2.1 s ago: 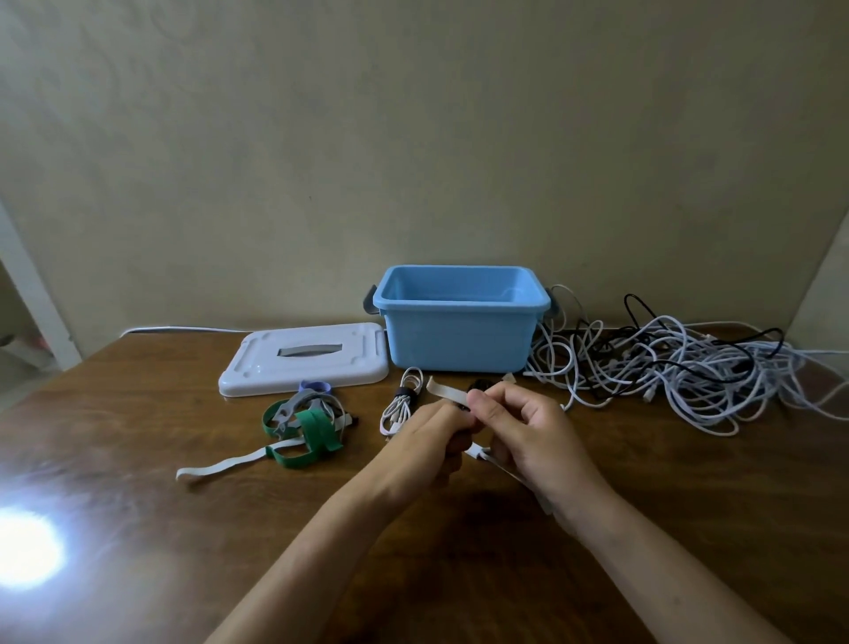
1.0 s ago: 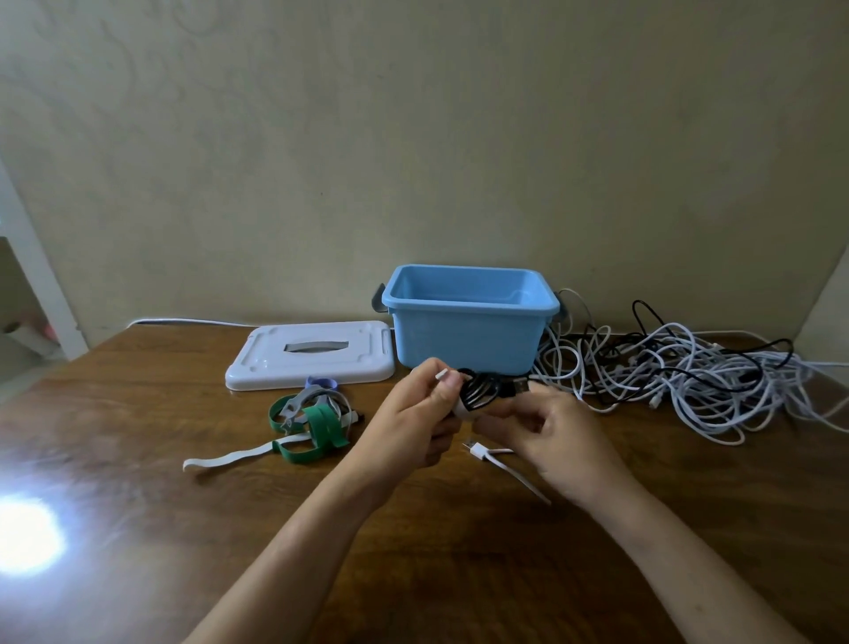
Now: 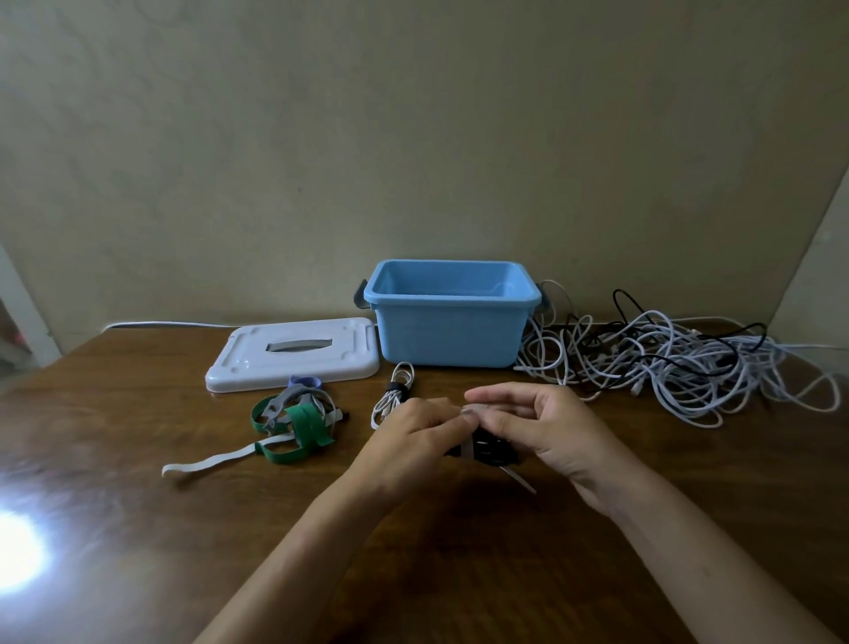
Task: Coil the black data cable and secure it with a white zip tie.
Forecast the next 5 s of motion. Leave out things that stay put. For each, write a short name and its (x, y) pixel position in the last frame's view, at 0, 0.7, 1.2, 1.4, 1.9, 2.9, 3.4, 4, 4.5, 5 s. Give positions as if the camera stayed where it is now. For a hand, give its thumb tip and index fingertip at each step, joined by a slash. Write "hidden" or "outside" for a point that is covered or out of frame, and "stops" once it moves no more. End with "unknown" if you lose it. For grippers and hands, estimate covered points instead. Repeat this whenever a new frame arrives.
coiled black data cable: (483, 447) (485, 450) (496, 456) (500, 454) (495, 461) (468, 425) (466, 428) (468, 422) (474, 416) (471, 415)
white strap tie: (468, 430) (474, 425) (489, 412) (492, 411) (483, 415) (450, 402) (449, 408) (451, 406) (455, 393) (453, 393)
left hand: (477, 411)/(481, 447) (477, 414)/(470, 424) (485, 425)/(486, 435) (490, 430)/(484, 432) (490, 446)/(491, 442) (456, 405)/(450, 419) (455, 400)/(452, 418) (454, 394)/(454, 416) (458, 399)/(465, 404) (452, 404)/(456, 407)
right hand: (478, 418)/(468, 396) (482, 428)/(465, 389) (486, 390)/(492, 334) (489, 384)/(540, 319) (476, 396)/(512, 317) (456, 446)/(458, 415) (455, 442)/(453, 417) (455, 432)/(457, 408) (458, 428)/(461, 407) (451, 437)/(461, 397)

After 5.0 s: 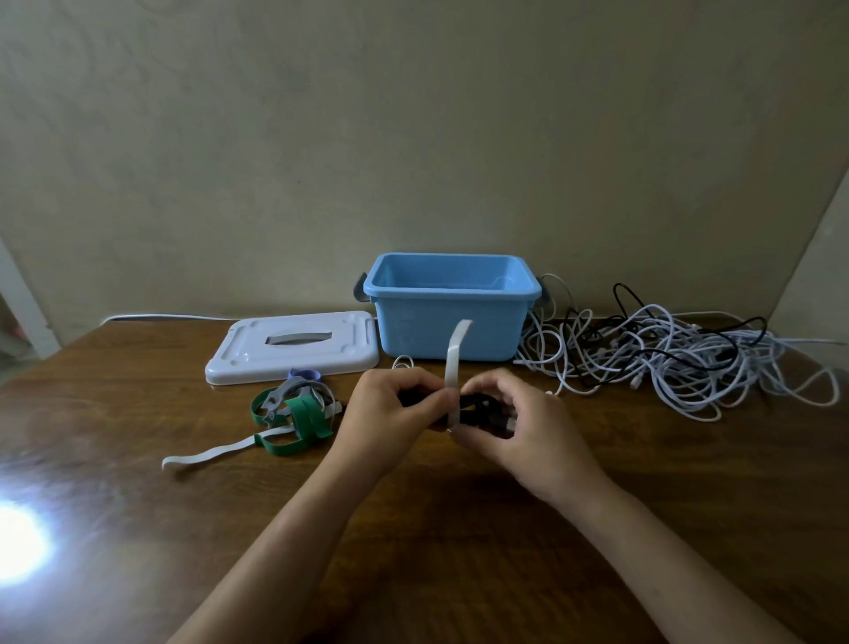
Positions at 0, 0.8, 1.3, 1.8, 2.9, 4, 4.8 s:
white strap tie: (452, 385) (452, 385) (460, 388) (451, 398) (453, 390) (454, 394) (471, 407)
left hand: (451, 397)/(455, 400) (457, 398)/(462, 405) (464, 406)/(471, 401) (452, 391)/(456, 402) (453, 390)/(461, 397) (449, 386)/(452, 385) (469, 416)/(469, 402)
right hand: (450, 430)/(460, 390) (455, 425)/(458, 406) (460, 415)/(464, 414) (453, 433)/(463, 392) (455, 422)/(461, 402) (458, 418)/(466, 390) (482, 387)/(470, 394)

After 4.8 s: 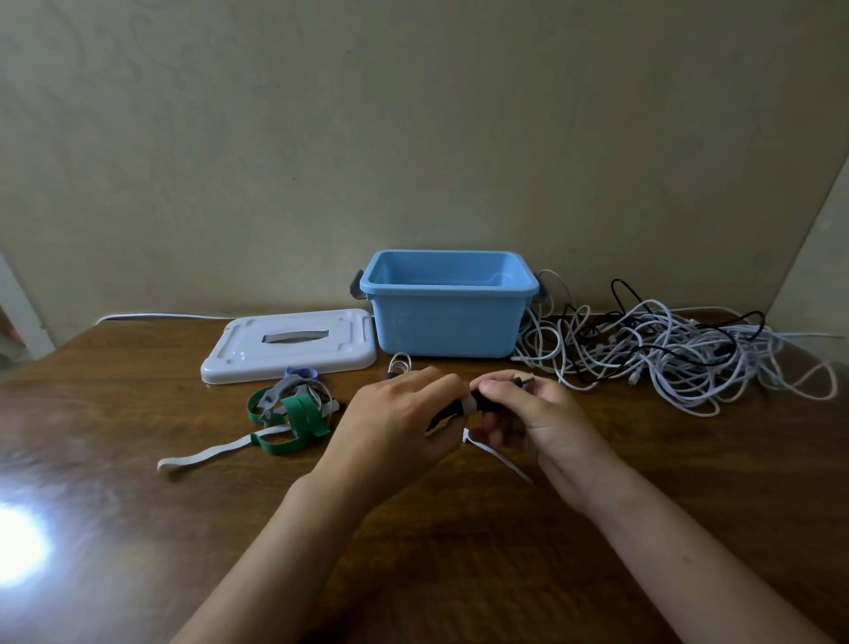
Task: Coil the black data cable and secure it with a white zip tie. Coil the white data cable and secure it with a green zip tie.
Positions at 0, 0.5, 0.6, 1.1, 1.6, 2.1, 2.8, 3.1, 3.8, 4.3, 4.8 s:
coiled black data cable: (462, 405) (466, 392) (462, 392) (453, 403) (433, 359) (400, 378) (416, 363) stops
white strap tie: (468, 404) (462, 392) (461, 390) (455, 402) (449, 368) (407, 376) stops
white data cable: (494, 453) (494, 453) (494, 453) (494, 453) (494, 453) (494, 453) (489, 452) (505, 446) (481, 386) (442, 375) (393, 370)
left hand: (467, 413)/(466, 399) (470, 406)/(466, 400) (468, 406)/(468, 391) (457, 412)/(456, 387) (383, 358)/(382, 336) (388, 372)/(398, 366) (422, 398)/(436, 379) (457, 428)/(472, 405) (433, 405)/(447, 413) (439, 371)/(431, 392) (412, 353)/(425, 385)
right hand: (480, 383)/(468, 390) (464, 392)/(464, 381) (464, 393)/(469, 369) (453, 414)/(456, 383) (451, 362)/(460, 380) (415, 370)/(434, 390) (450, 438)/(463, 420) (480, 427)/(485, 431) (510, 354)/(483, 373) (449, 409)/(447, 363) (441, 442)/(432, 383)

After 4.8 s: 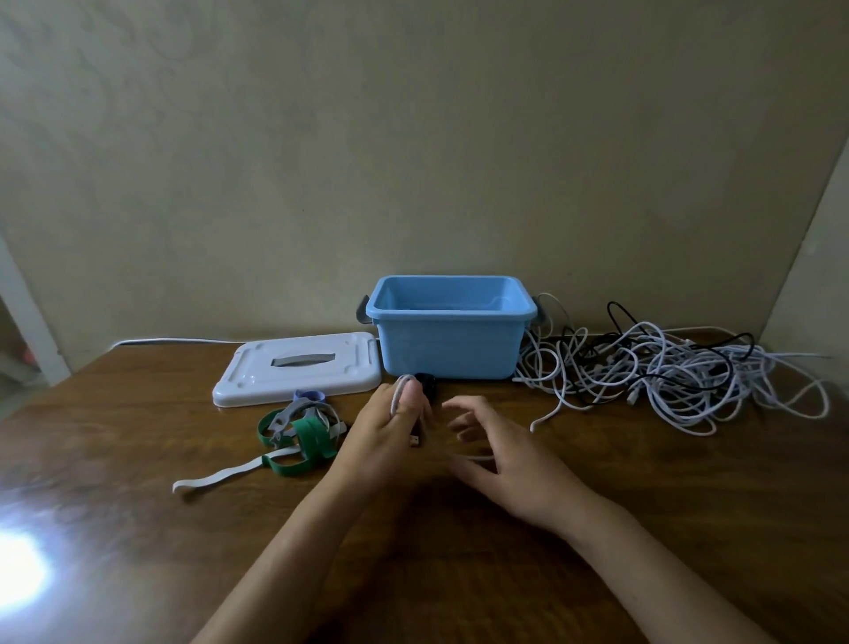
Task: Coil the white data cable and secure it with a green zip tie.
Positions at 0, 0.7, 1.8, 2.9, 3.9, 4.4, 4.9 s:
white data cable: (402, 396) (386, 379) (417, 409) (421, 399) (369, 372) (422, 413) (438, 429)
left hand: (417, 376)/(430, 406) (402, 352)/(417, 387) (430, 419)/(430, 432) (443, 381)/(452, 414) (388, 349)/(401, 378) (443, 397)/(439, 432) (483, 453)/(456, 447)
right hand: (446, 463)/(436, 405) (432, 463)/(430, 455) (468, 408)/(464, 422) (436, 433)/(437, 447) (459, 443)/(459, 462) (438, 435)/(450, 440) (457, 406)/(459, 438)

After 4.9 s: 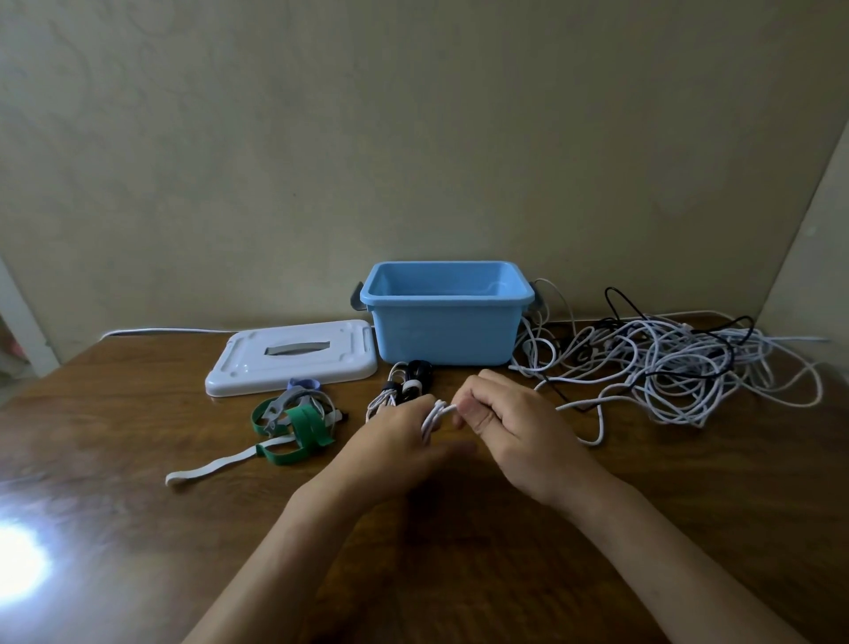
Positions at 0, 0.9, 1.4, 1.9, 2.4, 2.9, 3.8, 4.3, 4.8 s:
white data cable: (435, 416) (403, 379) (425, 391) (385, 367) (371, 364) (410, 398) (418, 394) (426, 400) (378, 369)
left hand: (481, 439)/(453, 434) (429, 368)/(426, 409) (456, 376)/(449, 413) (408, 344)/(419, 375) (401, 353)/(402, 371) (444, 377)/(433, 412) (449, 380)/(464, 393) (458, 393)/(461, 408) (402, 350)/(416, 381)
right hand: (454, 392)/(456, 424) (458, 402)/(457, 423) (432, 438)/(428, 455) (443, 433)/(447, 453) (456, 427)/(470, 445) (438, 418)/(457, 431) (446, 406)/(452, 428) (441, 414)/(443, 453) (456, 415)/(465, 432)

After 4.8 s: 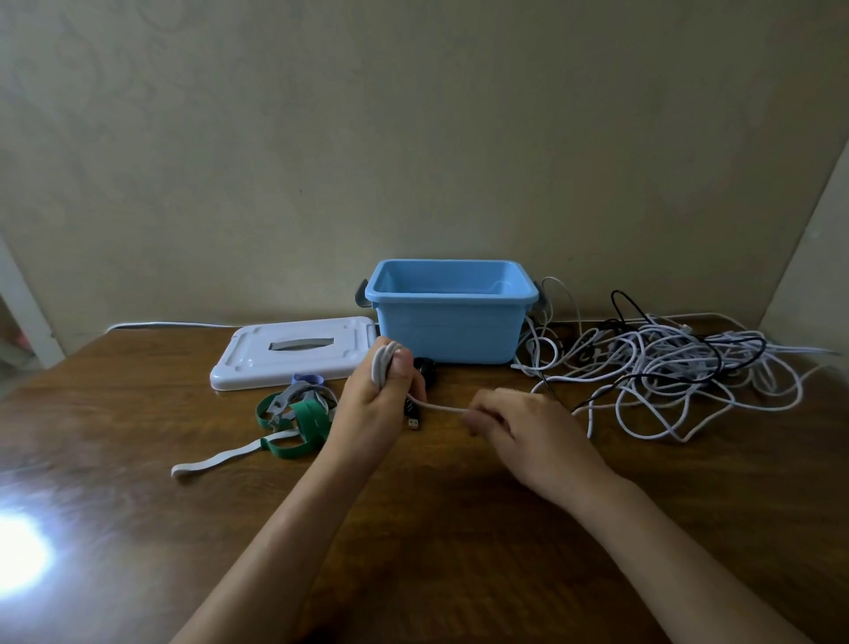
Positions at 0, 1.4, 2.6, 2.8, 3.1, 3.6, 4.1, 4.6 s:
white data cable: (383, 365) (412, 388) (408, 380) (421, 384) (428, 391) (379, 366) (357, 353) (387, 375)
left hand: (407, 346)/(420, 377) (449, 374)/(432, 394) (433, 370)/(432, 389) (452, 378)/(446, 392) (458, 380)/(471, 399) (405, 342)/(415, 371) (383, 347)/(388, 362) (409, 375)/(414, 381)
right hand: (460, 412)/(468, 429) (432, 419)/(431, 431) (478, 379)/(474, 405) (474, 386)/(476, 420) (453, 403)/(457, 438) (477, 419)/(502, 454) (483, 396)/(503, 427) (454, 476)/(468, 465)

